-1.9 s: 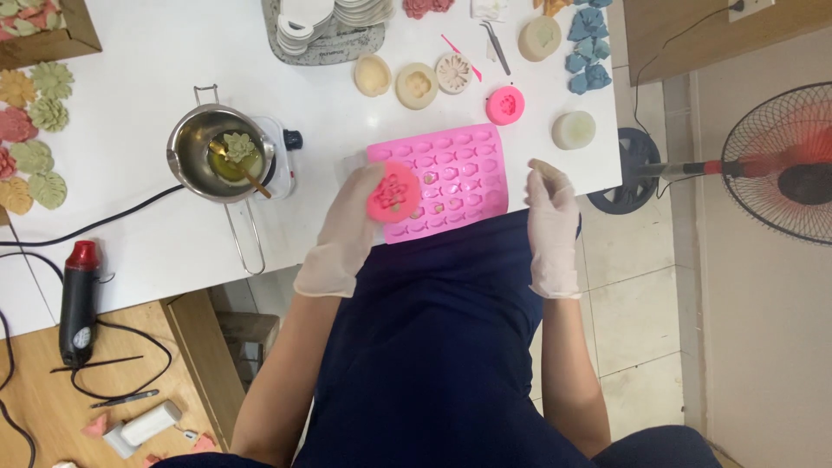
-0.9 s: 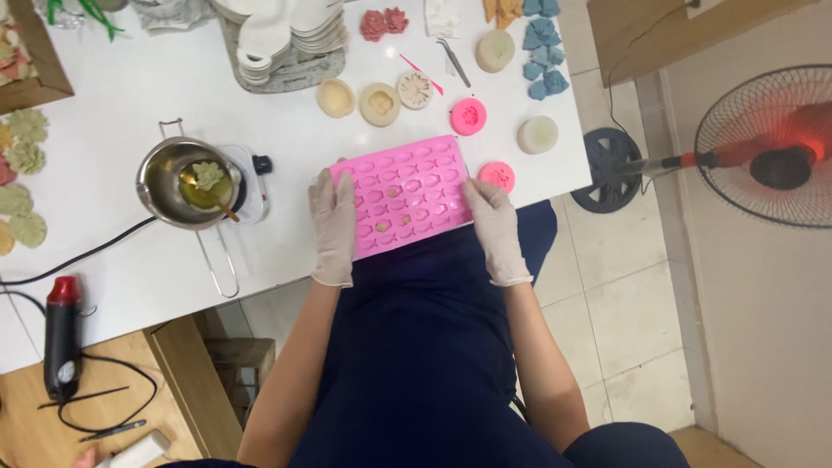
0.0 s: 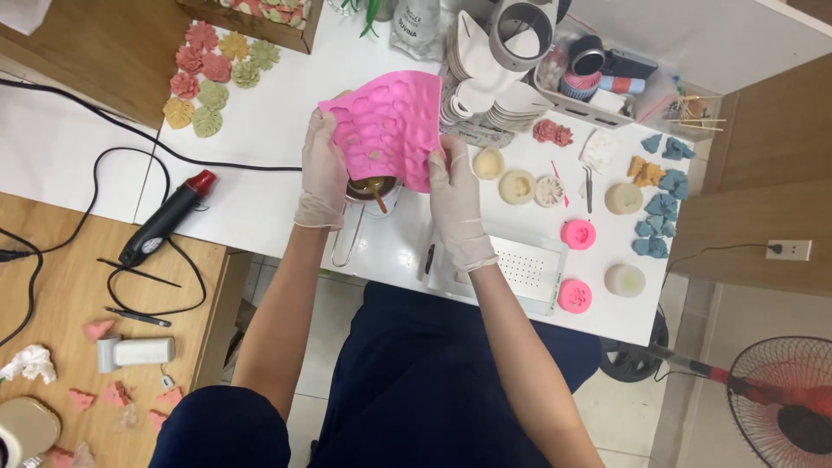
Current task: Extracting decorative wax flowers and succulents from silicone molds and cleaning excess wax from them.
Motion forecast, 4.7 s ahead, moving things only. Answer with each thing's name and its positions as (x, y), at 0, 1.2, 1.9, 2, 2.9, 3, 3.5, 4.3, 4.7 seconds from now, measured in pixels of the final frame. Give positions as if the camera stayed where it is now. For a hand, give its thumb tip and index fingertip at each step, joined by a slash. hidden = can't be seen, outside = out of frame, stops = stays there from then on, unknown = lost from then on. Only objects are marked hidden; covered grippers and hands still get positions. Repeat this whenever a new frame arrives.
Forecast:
round coral-pink succulent mold: (575, 296) (575, 296) (575, 296) (575, 296) (565, 289) (570, 287) (541, 263) (504, 271) (486, 255)
rectangular pink multi-cavity silicone mold: (385, 130) (356, 131) (522, 248) (523, 264) (530, 272) stops
left hand: (328, 114)/(337, 96) (308, 122)/(313, 128) (474, 207)/(472, 217) (481, 225)/(480, 230) (519, 225)/(537, 234) (517, 238)/(529, 244) (552, 259)/(547, 248) (528, 243)/(523, 253) (503, 231)/(498, 239)
right hand: (433, 153)/(432, 141) (409, 161)/(407, 151) (572, 266)/(570, 260) (570, 283)/(572, 280) (561, 304)/(590, 273) (561, 302)/(586, 277) (574, 304)/(617, 270) (532, 278)/(551, 262) (509, 267)/(520, 249)

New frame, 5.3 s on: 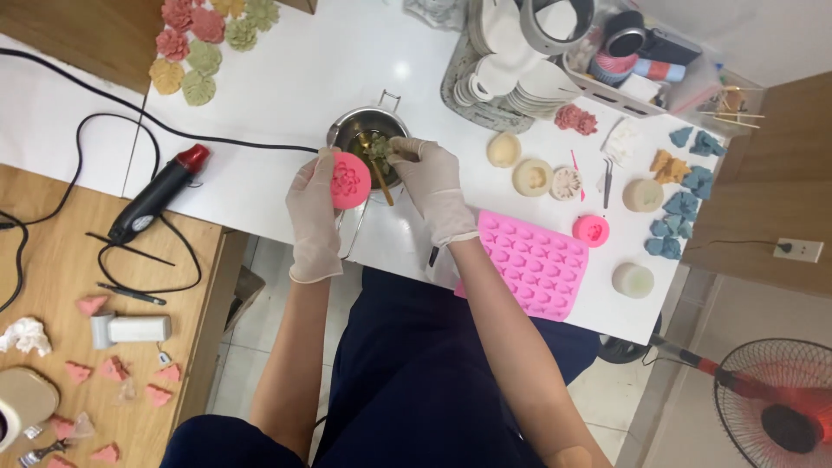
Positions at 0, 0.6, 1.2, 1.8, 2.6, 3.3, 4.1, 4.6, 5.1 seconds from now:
round coral-pink succulent mold: (345, 179) (381, 182) (380, 192) (354, 193) (337, 182) (393, 178) (355, 172) (373, 177) (373, 178)
left hand: (323, 153)/(335, 155) (360, 162)/(372, 165) (366, 164)/(373, 173) (340, 173)/(346, 181) (327, 191)/(327, 166) (383, 159)/(384, 160) (352, 169)/(337, 149) (366, 157)/(376, 157) (371, 156)/(368, 160)
right hand: (393, 157)/(396, 143) (378, 197)/(388, 174) (386, 199)/(385, 181) (371, 197)/(357, 180) (391, 153)/(385, 137) (401, 201)/(414, 170) (392, 165)/(388, 147) (378, 190)/(385, 167) (386, 187)/(389, 171)

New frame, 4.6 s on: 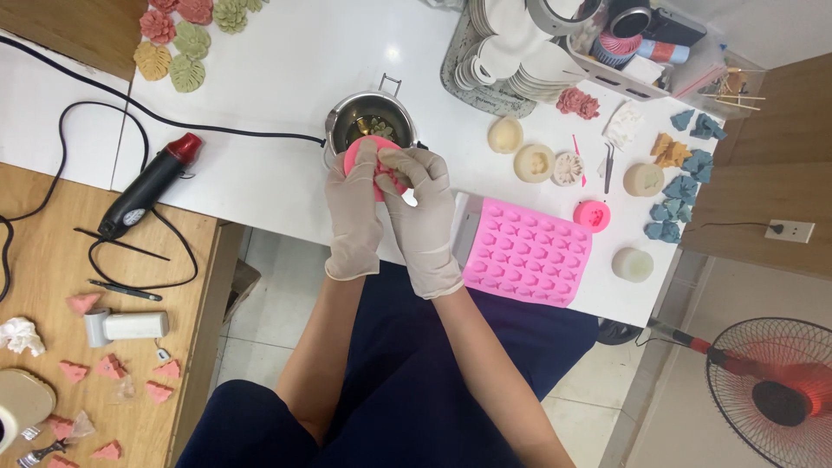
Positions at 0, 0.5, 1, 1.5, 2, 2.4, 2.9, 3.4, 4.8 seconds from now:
round coral-pink succulent mold: (373, 166) (372, 167) (336, 157) (368, 152) (570, 273) (588, 305) (592, 275) stops
round translucent white silicone mold: (632, 264) (632, 264) (632, 264) (632, 264) (632, 264) (632, 264) (632, 283) (681, 305) (594, 294)
green wax succulent: (633, 264) (633, 264) (633, 264) (633, 264) (633, 264) (633, 264) (633, 284) (683, 306) (595, 297)
left hand: (365, 145)/(374, 145) (369, 144)/(366, 148) (306, 146)/(326, 137) (330, 142)/(352, 129) (514, 252)/(507, 218) (527, 299)/(501, 211) (519, 272)/(527, 245) (529, 289)/(529, 273) (548, 258)/(536, 260)
right hand: (378, 180)/(385, 156) (385, 176)/(388, 160) (397, 143)/(397, 124) (416, 136)/(408, 120) (514, 277)/(568, 247) (561, 299)/(586, 297) (587, 272)/(640, 279) (617, 283)/(664, 291) (578, 286)/(553, 272)

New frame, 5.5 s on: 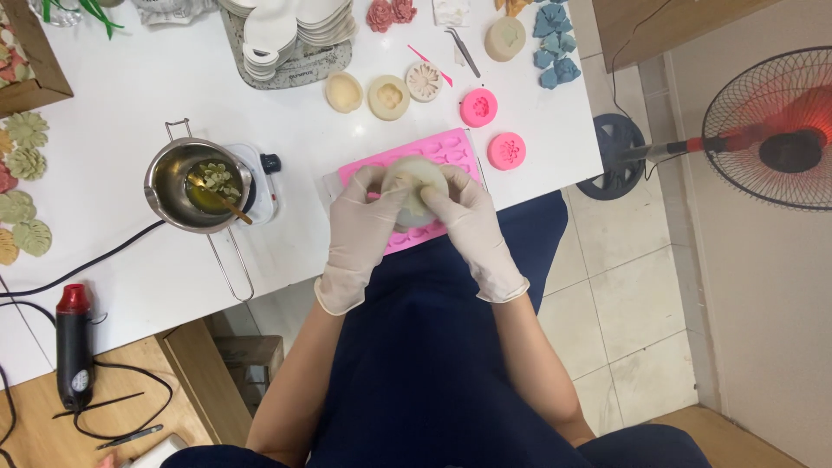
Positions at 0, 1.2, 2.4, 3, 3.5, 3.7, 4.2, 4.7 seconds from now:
round translucent white silicone mold: (413, 190) (421, 167) (430, 197) (418, 203) (425, 209) (422, 207) (421, 199) (430, 198)
green wax succulent: (413, 192) (421, 167) hidden hidden hidden hidden hidden hidden
left hand: (406, 182)/(395, 174) (401, 168)/(391, 148) (413, 219)/(415, 183) (406, 207)/(396, 210) (404, 213)/(403, 210) (410, 221)/(404, 211) (408, 221)/(397, 204) (417, 216)/(403, 201)
right hand: (427, 191)/(424, 169) (439, 182)/(444, 145) (447, 199)/(441, 172) (425, 208)/(435, 191) (433, 204)/(417, 210) (432, 204)/(416, 204) (435, 214)/(425, 202) (430, 227)/(431, 206)

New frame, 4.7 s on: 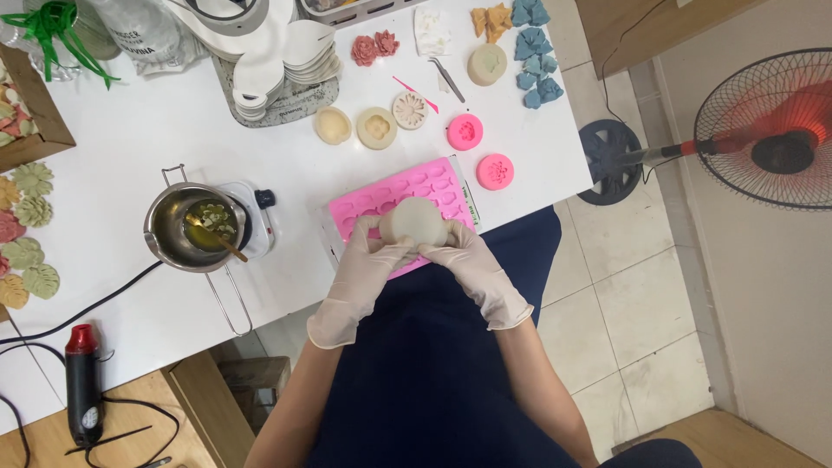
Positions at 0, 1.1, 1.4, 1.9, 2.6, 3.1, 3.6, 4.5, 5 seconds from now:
round translucent white silicone mold: (416, 225) (412, 225) (410, 219) (405, 216) (414, 218) (415, 226) (412, 228) (405, 281) (423, 271)
left hand: (408, 240)/(394, 225) (412, 242)/(397, 219) (410, 232)/(393, 218) (404, 227)/(386, 214) (414, 231)/(397, 232) (401, 230)/(395, 240) (407, 235)/(397, 235) (406, 296)/(390, 278) (410, 305)/(408, 274)
right hand: (422, 249)/(422, 228) (448, 217)/(423, 215) (447, 220)/(425, 214) (430, 225)/(421, 215) (421, 223)/(429, 220) (428, 226)/(439, 219) (424, 236)/(429, 223) (424, 290)/(435, 291) (443, 287)/(449, 273)

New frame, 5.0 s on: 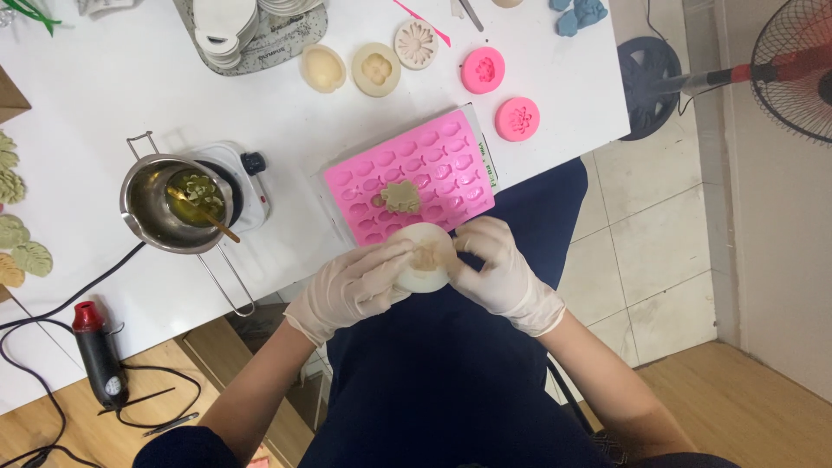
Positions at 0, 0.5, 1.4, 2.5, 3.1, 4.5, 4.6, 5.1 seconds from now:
round translucent white silicone mold: (422, 256) (483, 193) (458, 164) (432, 160) stops
green wax succulent: (400, 196) (404, 198) (364, 177) (224, 209) (174, 176) (163, 167) stops
left hand: (408, 289)/(405, 259) (415, 218)/(406, 167) (318, 172)/(348, 154) (152, 225)/(175, 205) (148, 198)/(134, 165) (364, 110)/(366, 116) (357, 118)/(362, 116) (361, 126)/(366, 123)
right hand: (445, 269)/(452, 259) (462, 226)/(501, 195) (441, 199)/(470, 154) (368, 202)/(370, 184) (362, 200)/(373, 189) (349, 184)/(354, 179) (347, 186)/(352, 179) (352, 199)/(362, 193)

